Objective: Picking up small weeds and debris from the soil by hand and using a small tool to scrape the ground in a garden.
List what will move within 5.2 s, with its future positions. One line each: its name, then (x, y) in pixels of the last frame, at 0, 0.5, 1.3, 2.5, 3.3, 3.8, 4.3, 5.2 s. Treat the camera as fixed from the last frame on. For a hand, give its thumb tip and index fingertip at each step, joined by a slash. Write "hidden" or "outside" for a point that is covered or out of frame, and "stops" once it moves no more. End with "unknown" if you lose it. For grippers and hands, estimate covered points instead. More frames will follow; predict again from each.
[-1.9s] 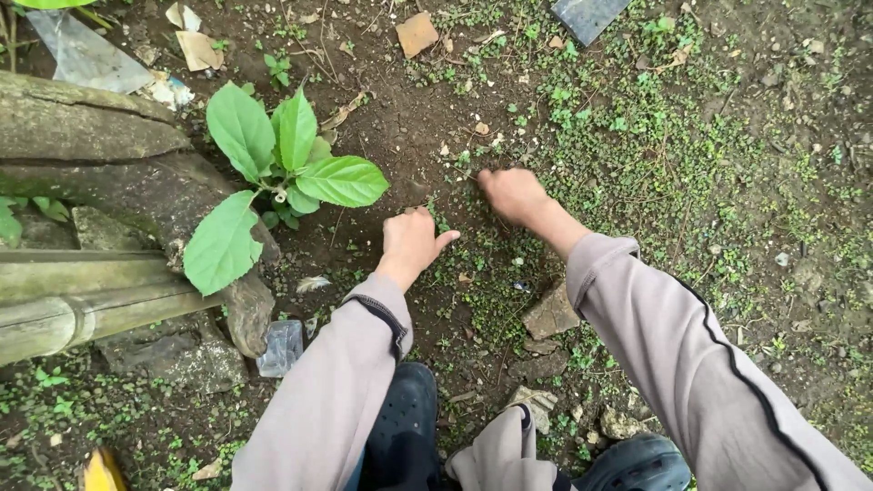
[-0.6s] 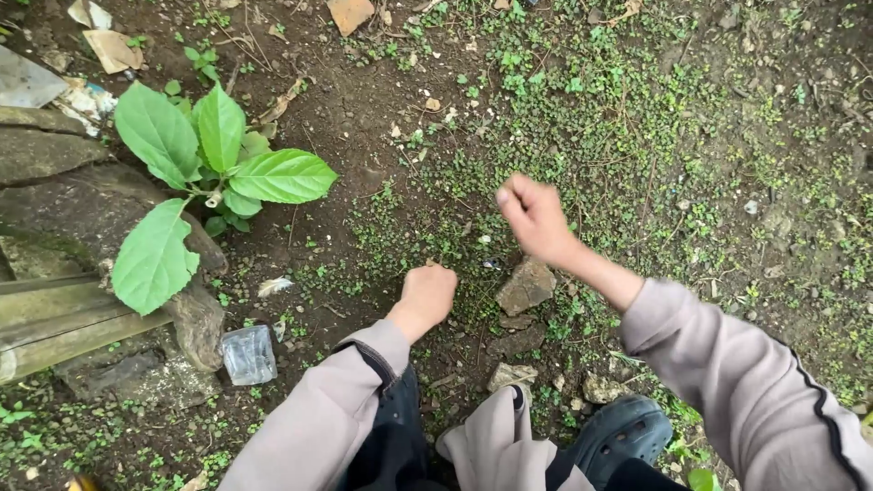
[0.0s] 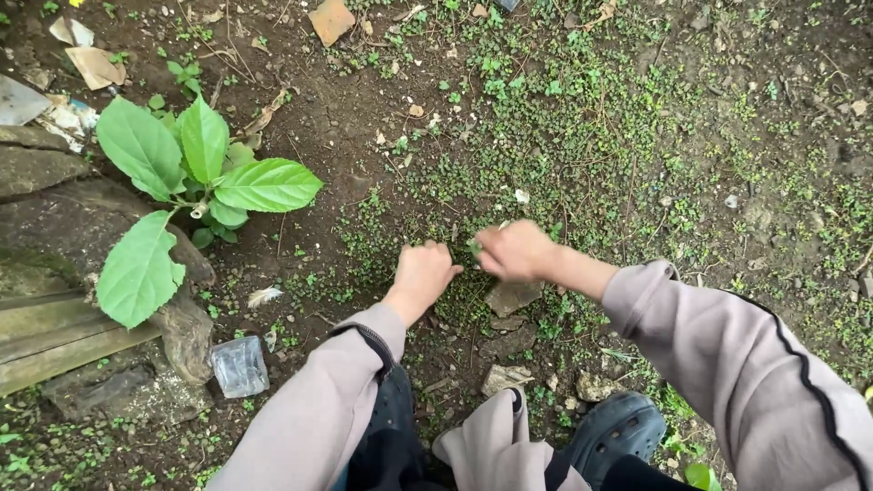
left hand: (459, 272)/(434, 261) (443, 239)/(437, 241) (425, 202)/(429, 199) (413, 203)/(415, 208) (509, 115)/(532, 89) (443, 44)/outside outside outside
right hand: (479, 251)/(485, 253) (508, 216)/(511, 215) (506, 112)/(482, 87) (510, 126)/(501, 127) (562, 207)/(559, 114) outside outside outside

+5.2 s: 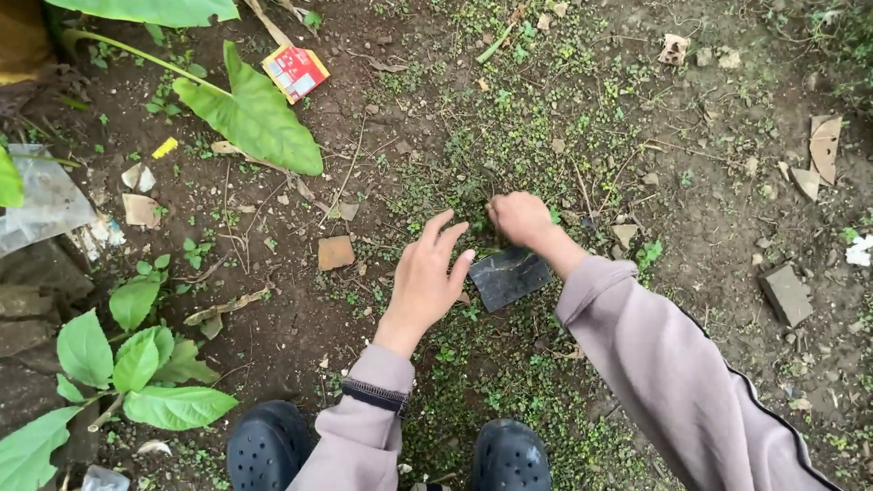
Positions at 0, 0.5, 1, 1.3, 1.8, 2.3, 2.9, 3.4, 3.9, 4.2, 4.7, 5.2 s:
dark gray flat tile: (509, 277) (509, 277) (509, 277) (509, 277) (509, 277) (509, 277) (509, 277) (509, 277) (509, 277) (509, 277) (523, 276) (508, 307)
small green weed sprig: (648, 254) (648, 254) (648, 254) (648, 254) (648, 254) (648, 254) (624, 329) (600, 402) (581, 439) stops
left hand: (471, 252)/(465, 226) (481, 280)/(501, 319) (539, 338)/(516, 326) (519, 299)/(505, 277) (525, 276)/(527, 243) (493, 250)/(496, 251) (482, 258)/(473, 256) (505, 264)/(491, 268) (472, 253)/(470, 269) (521, 277)/(508, 291) (521, 313)/(500, 260) (491, 342)/(480, 287)
right hand: (486, 213)/(501, 217) (483, 301)/(495, 315) (578, 380)/(589, 377) (552, 238)/(544, 214) (586, 341)/(580, 345) (561, 261)/(554, 261) (625, 262)/(655, 231) (597, 362)/(612, 369) (610, 295)/(617, 304) (585, 435)/(590, 443) (542, 276)/(554, 259) (548, 288)/(558, 277)

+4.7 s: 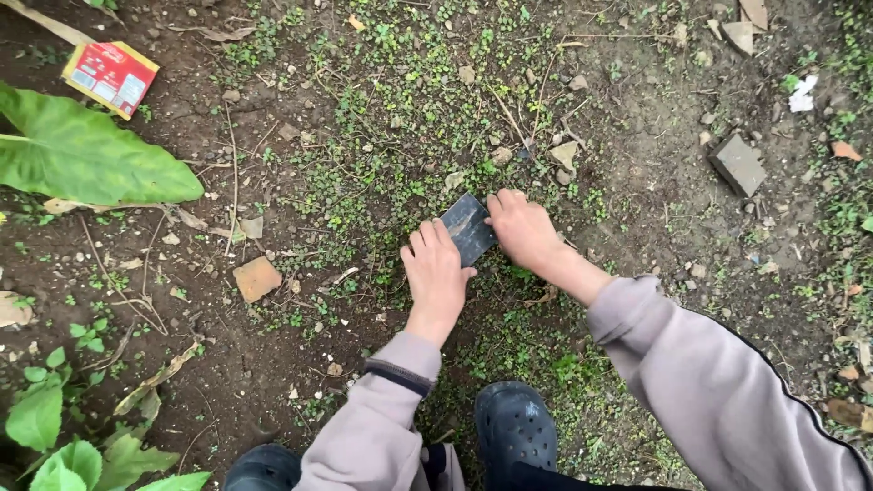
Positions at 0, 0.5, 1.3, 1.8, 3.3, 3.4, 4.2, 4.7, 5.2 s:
dark gray flat tile: (467, 229) (462, 265) (452, 326) stops
left hand: (474, 273)/(434, 225) (453, 311)/(424, 258) (460, 276)/(461, 234) (393, 200)/(356, 162) (327, 229)/(306, 218) (326, 231)/(307, 221) (320, 242)/(303, 233) (336, 242)/(321, 232) (339, 239)/(324, 229)
right hand: (487, 222)/(494, 200) (498, 232)/(505, 216) (532, 302)/(532, 307) (479, 288)/(479, 300) (370, 116)/(382, 108) (368, 131)/(388, 122) (399, 159)/(343, 162) (404, 179)/(397, 191) (394, 174)/(411, 174)

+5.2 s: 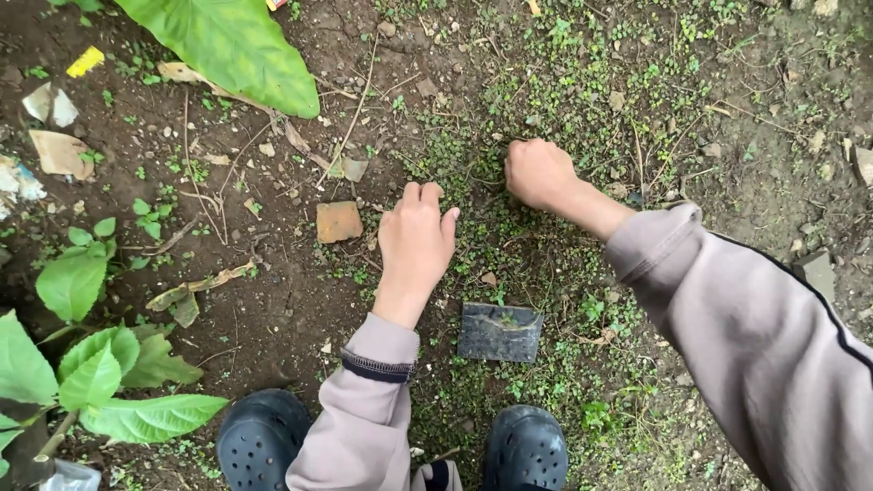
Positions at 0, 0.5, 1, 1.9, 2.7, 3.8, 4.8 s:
left hand: (453, 212)/(439, 196) (456, 220)/(444, 205) (416, 215)/(410, 204) (501, 164)/(487, 166) (444, 198)/(436, 164) outside (557, 30)/(539, 7)
right hand: (510, 166)/(522, 171) (509, 156)/(522, 157) (543, 358)/(531, 356) (539, 164)/(527, 166) (529, 196)/(519, 164) (749, 35)/outside outside

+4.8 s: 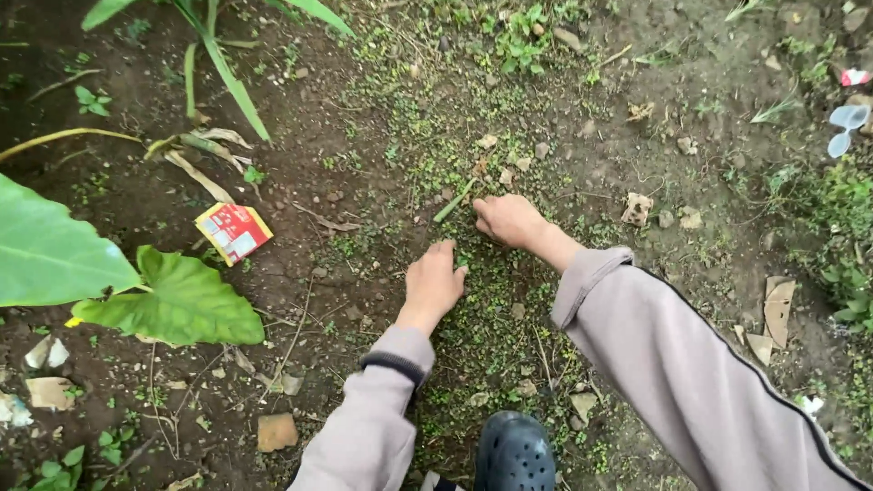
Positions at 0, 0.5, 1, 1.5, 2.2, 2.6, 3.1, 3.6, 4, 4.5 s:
bunch of leafy weeds: (522, 41) (522, 41) (522, 41) (522, 41) (522, 41) (522, 41) (535, 44) (532, 24) (560, 46) (558, 22)
left hand: (463, 268)/(452, 246) (458, 276)/(454, 277) (468, 240)/(469, 236) (577, 331)/(547, 295) (526, 33)/(463, 18) outside (483, 46)/(447, 27) (491, 33)/(468, 47) (530, 5)/(501, 36) (515, 16)/outside
right hand: (480, 219)/(484, 213) (495, 203)/(500, 196) (505, 270)/(504, 271) (516, 186)/(513, 181) (622, 189)/(584, 173) (508, 78)/(494, 47) (514, 67)/(527, 74) (523, 25)/(543, 15) (562, 58)/(558, 68) outside

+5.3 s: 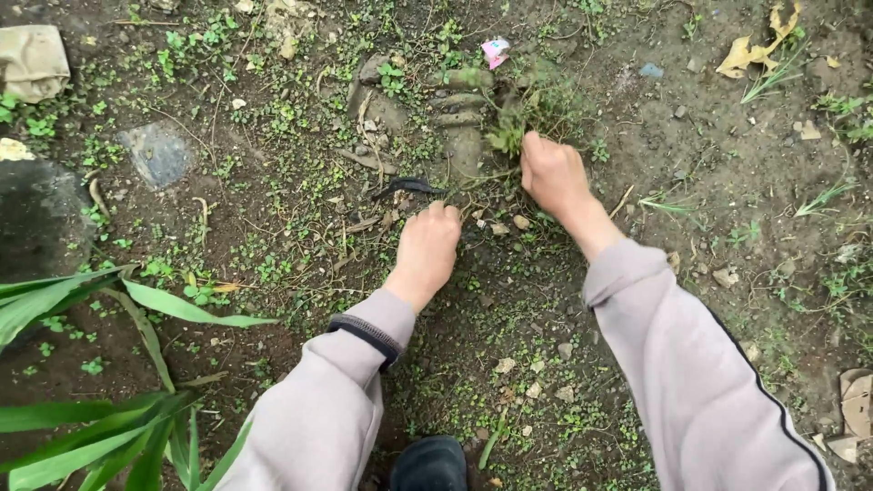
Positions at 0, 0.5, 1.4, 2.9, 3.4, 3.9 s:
bunch of leafy weeds: (510, 134) (501, 226) hidden (584, 203) (548, 190) (507, 225)
left hand: (442, 231)/(446, 227) (500, 131)/(478, 100) (517, 191)/(507, 156) (485, 201)/(483, 170) (493, 206)/(469, 207) (524, 257)/(510, 263)
right hand: (527, 151)/(527, 154) (516, 235)/(509, 222) (474, 120)/(544, 57) (587, 221)/(592, 238) (535, 216)/(554, 220) (496, 200)/(490, 208)

